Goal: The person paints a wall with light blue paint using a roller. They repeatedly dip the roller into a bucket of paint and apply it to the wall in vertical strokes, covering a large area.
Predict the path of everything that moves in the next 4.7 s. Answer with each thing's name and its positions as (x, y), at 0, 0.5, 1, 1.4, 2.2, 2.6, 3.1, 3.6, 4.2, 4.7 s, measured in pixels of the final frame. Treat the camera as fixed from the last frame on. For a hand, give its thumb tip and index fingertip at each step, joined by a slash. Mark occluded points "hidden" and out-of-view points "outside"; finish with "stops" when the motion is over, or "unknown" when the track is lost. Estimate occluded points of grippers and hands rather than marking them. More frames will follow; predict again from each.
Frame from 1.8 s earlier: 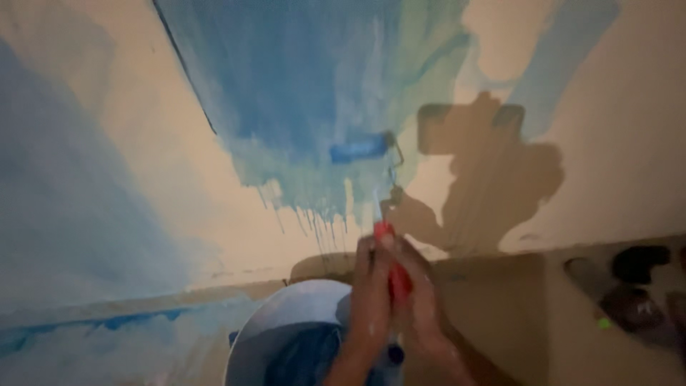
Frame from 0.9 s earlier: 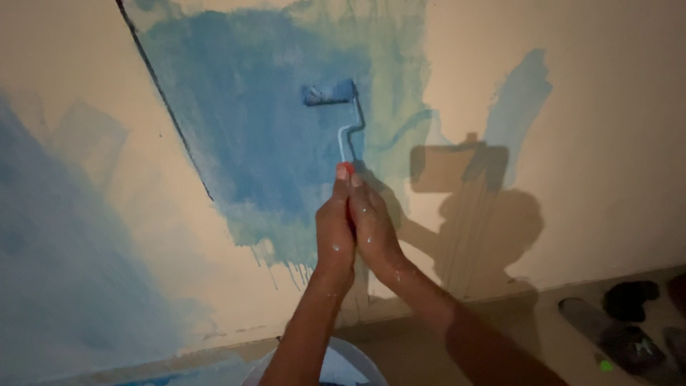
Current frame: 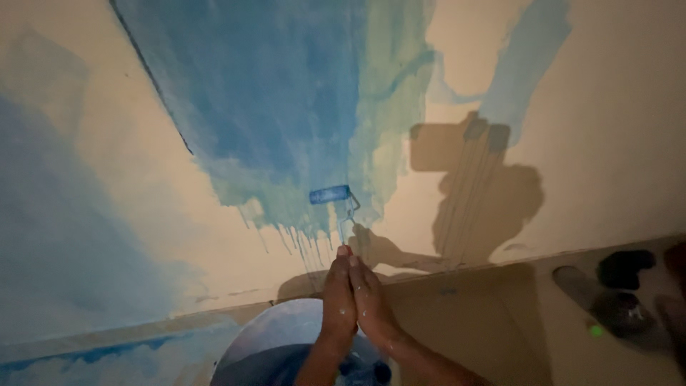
small paint roller with red handle: (330, 195) (333, 218) (333, 210) (325, 157) (313, 90) (299, 9) (225, 0) outside (218, 131) (177, 46)
left hand: (338, 252)/(353, 245) (342, 269)/(362, 271) (341, 262)/(354, 262) (332, 219)/(357, 225) (319, 161)/(345, 203) (311, 99)/(350, 128) (241, 94)/(269, 93) (173, 68)/(234, 96) (211, 195)/(258, 209) (184, 123)/(247, 148)
right hand: (357, 260)/(344, 254) (357, 279)/(343, 276) (357, 271)/(342, 274) (349, 228)/(336, 219) (338, 169)/(318, 180) (333, 103)/(317, 122) (266, 92)/(263, 109) (192, 79)/(194, 124) (227, 201)/(235, 225) (213, 131)/(213, 166)

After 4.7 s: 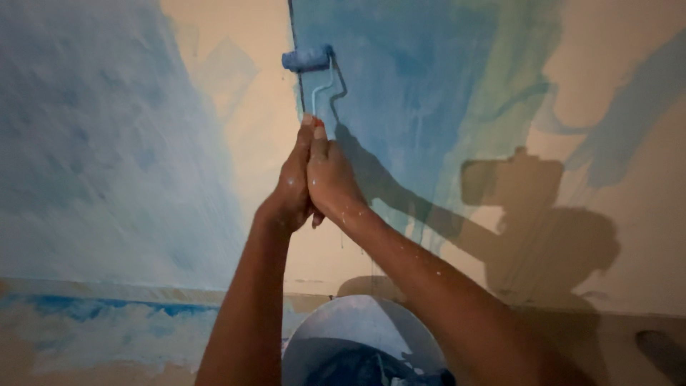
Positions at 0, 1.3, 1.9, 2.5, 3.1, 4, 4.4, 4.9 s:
small paint roller with red handle: (308, 59) (413, 173) (447, 42) outside outside (439, 126) (436, 171) (476, 22)
left hand: (302, 121)/(340, 151) (407, 215)/(411, 255) (445, 113)/(450, 124) (441, 53)/(439, 113) (446, 37)/(450, 104) (454, 181)/(452, 188) (456, 213)/(449, 242) (503, 106)/(504, 66)
right hand: (321, 132)/(309, 163) (419, 239)/(391, 255) (461, 124)/(430, 151) (462, 76)/(428, 117) (460, 63)/(426, 109) (461, 187)/(427, 218) (463, 226)/(433, 242) (505, 103)/(464, 125)

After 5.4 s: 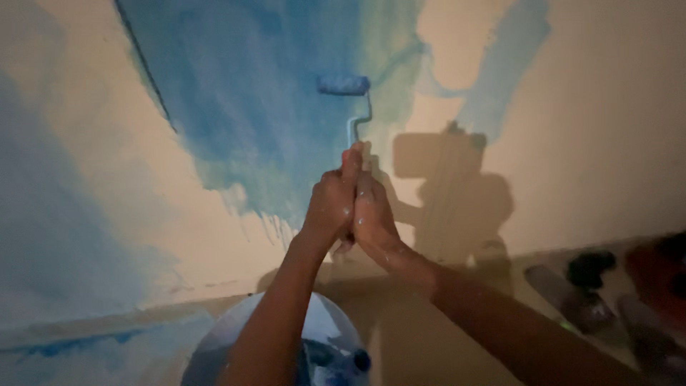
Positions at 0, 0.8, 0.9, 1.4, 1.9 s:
small paint roller with red handle: (343, 85) (326, 129) (324, 118) (274, 56) (267, 103)
left hand: (360, 148)/(362, 150) (331, 185)/(337, 219) (326, 177)/(328, 216) (279, 128)/(291, 181) (283, 163)/(288, 164)
right hand: (364, 163)/(340, 182) (342, 205)/(323, 224) (334, 198)/(316, 216) (293, 147)/(271, 178) (281, 180)/(270, 211)

